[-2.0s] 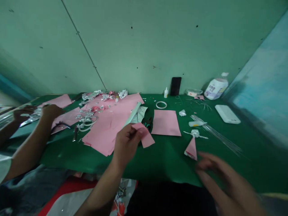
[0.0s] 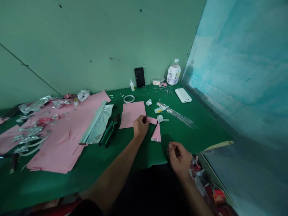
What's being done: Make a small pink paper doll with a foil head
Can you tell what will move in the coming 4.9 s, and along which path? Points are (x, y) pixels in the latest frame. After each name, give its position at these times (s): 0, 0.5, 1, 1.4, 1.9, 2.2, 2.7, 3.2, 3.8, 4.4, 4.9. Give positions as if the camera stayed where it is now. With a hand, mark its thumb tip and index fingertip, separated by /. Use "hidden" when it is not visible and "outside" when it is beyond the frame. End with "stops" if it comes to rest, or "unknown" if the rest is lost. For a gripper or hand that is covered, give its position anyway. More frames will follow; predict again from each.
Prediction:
pink paper strip for rolling a sleeve: (151, 121) (152, 120) (158, 143) (152, 154) (151, 154) (153, 153) (154, 158) (151, 154) (164, 155) (154, 157) (156, 149)
small flat pink paper piece: hidden hidden hidden hidden hidden hidden hidden hidden (142, 155) (139, 144) (137, 137)
left hand: (147, 119)/(147, 117) (146, 120)/(147, 118) (158, 142)/(154, 138) (152, 153)/(152, 145) (152, 155)/(152, 150) (152, 154)/(153, 151) (151, 158)/(153, 156) (152, 155)/(153, 154) (152, 155)/(150, 164) (146, 150)/(147, 145) (135, 137)/(138, 135)
right hand: (170, 145)/(169, 145) (169, 143)/(168, 144) (162, 145)/(160, 147) (154, 154)/(153, 149) (151, 158)/(154, 146) (154, 158)/(155, 145) (155, 162)/(150, 154) (155, 156)/(153, 148) (160, 154)/(158, 149) (156, 157)/(152, 148) (157, 146)/(157, 142)

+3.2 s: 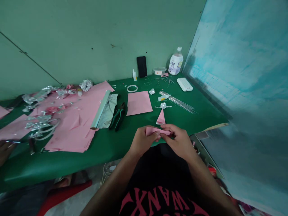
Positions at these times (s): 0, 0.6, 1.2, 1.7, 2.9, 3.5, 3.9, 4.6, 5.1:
pink paper strip for rolling a sleeve: (159, 131) (171, 131) (162, 133) (162, 128) (145, 99) stops
small flat pink paper piece: hidden (152, 133) (147, 126) (144, 121) (138, 114) stops
left hand: (160, 132)/(160, 132) (160, 131)/(158, 139) (155, 128)/(155, 125) (142, 121)/(144, 120) (143, 97)/(145, 99) (146, 101)/(146, 101) stops
right hand: (162, 133)/(160, 127) (167, 131)/(165, 128) (163, 133)/(160, 127) (163, 126)/(163, 124) (148, 99)/(147, 98) stops

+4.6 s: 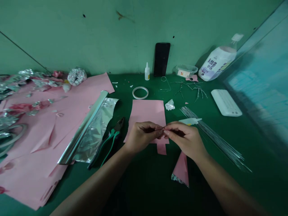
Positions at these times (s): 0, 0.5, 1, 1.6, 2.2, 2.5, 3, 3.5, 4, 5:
pink paper strip for rolling a sleeve: (163, 130) (163, 131) (163, 133) (164, 135) (162, 131) (163, 132) (163, 133) (163, 131) (158, 131) (177, 148)
pink paper doll with foil head: (181, 165) (181, 165) (181, 165) (181, 165) (181, 165) (181, 165) (181, 165) (181, 165) (181, 165) (217, 178)
left hand: (165, 132)/(163, 131) (163, 129)/(162, 129) (163, 134)/(163, 131) (165, 134)/(164, 133) (161, 133)/(161, 130) (162, 133)/(161, 131) (164, 134)/(162, 132) (162, 133)/(165, 129) (161, 130)/(163, 130) (179, 152)/(180, 149)
right hand: (165, 132)/(164, 130) (165, 130)/(163, 128) (166, 133)/(164, 131) (168, 133)/(163, 133) (165, 132)/(163, 131) (165, 133)/(163, 132) (165, 135)/(163, 133) (168, 130)/(161, 130) (192, 143)/(207, 165) (213, 160)/(218, 156)

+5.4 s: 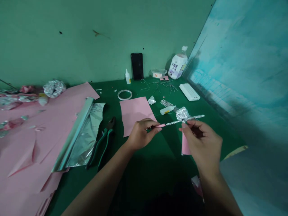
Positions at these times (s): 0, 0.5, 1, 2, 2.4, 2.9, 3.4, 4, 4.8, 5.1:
pink paper doll with foil head: (185, 134) (181, 134) (175, 139) (170, 139) (173, 137) (176, 134) (170, 120) stops
left hand: (162, 129)/(163, 126) (162, 128)/(164, 126) (163, 130)/(167, 127) (165, 130)/(168, 131) (163, 128)/(166, 128) (158, 124)/(161, 122) (161, 127)/(164, 121) (163, 129)/(162, 126) (159, 127)/(160, 125) (161, 127)/(163, 127)
right hand: (183, 124)/(185, 122) (180, 126)/(182, 124) (172, 131)/(174, 130) (171, 128)/(171, 125) (174, 126)/(174, 123) (178, 123)/(179, 121) (165, 129)/(165, 126) (164, 132)/(164, 129) (163, 131)/(163, 129) (165, 130)/(165, 128)

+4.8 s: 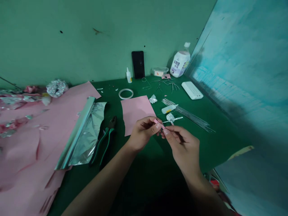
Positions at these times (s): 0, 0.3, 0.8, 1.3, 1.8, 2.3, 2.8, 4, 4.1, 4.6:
pink paper strip for rolling a sleeve: (159, 124) (161, 124) (158, 126) (156, 126) (156, 126) (154, 125) (141, 121) (136, 117) stops
glue bottle with yellow label: (169, 109) (169, 109) (169, 109) (169, 109) (169, 109) (169, 109) (166, 106) (140, 92) (140, 91) (141, 94)
left hand: (161, 126)/(161, 124) (163, 126)/(164, 126) (160, 127)/(160, 128) (159, 130)/(158, 129) (159, 130)/(159, 130) (155, 126)/(156, 128) (141, 122)/(143, 122) (135, 118)/(140, 122) stops
right hand: (165, 131)/(164, 128) (166, 129)/(166, 127) (162, 134)/(162, 130) (162, 134)/(160, 133) (161, 135)/(161, 133) (166, 128)/(164, 124) (170, 107)/(163, 107) (139, 91)/(138, 84) (140, 90)/(138, 86) (141, 87)/(140, 90)

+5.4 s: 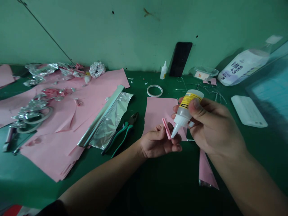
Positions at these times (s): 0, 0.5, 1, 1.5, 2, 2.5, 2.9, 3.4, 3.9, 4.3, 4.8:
pink paper strip for rolling a sleeve: (166, 128) (167, 129) (169, 130) (170, 132) (171, 132) (172, 133) (174, 136) stops
glue bottle with yellow label: (188, 109) (188, 109) (189, 108) (190, 107) (192, 105) (194, 104) (196, 102) (197, 101) (212, 109) (207, 116) (198, 115)
left hand: (166, 130)/(168, 135) (167, 131)/(169, 135) (168, 132)/(171, 138) (170, 134)/(172, 137) (172, 136)/(174, 137) (173, 137)/(173, 137) (175, 138)/(175, 137) (176, 139)/(177, 139) (176, 138)/(175, 138) stops
right hand: (188, 99)/(186, 105) (188, 99)/(186, 105) (188, 98)/(187, 103) (191, 97)/(187, 101) (192, 97)/(188, 102) (195, 96)/(189, 100) (198, 95)/(192, 100) (196, 94)/(192, 97) (214, 98)/(209, 98) (201, 119)/(202, 110) (192, 118)/(194, 118)

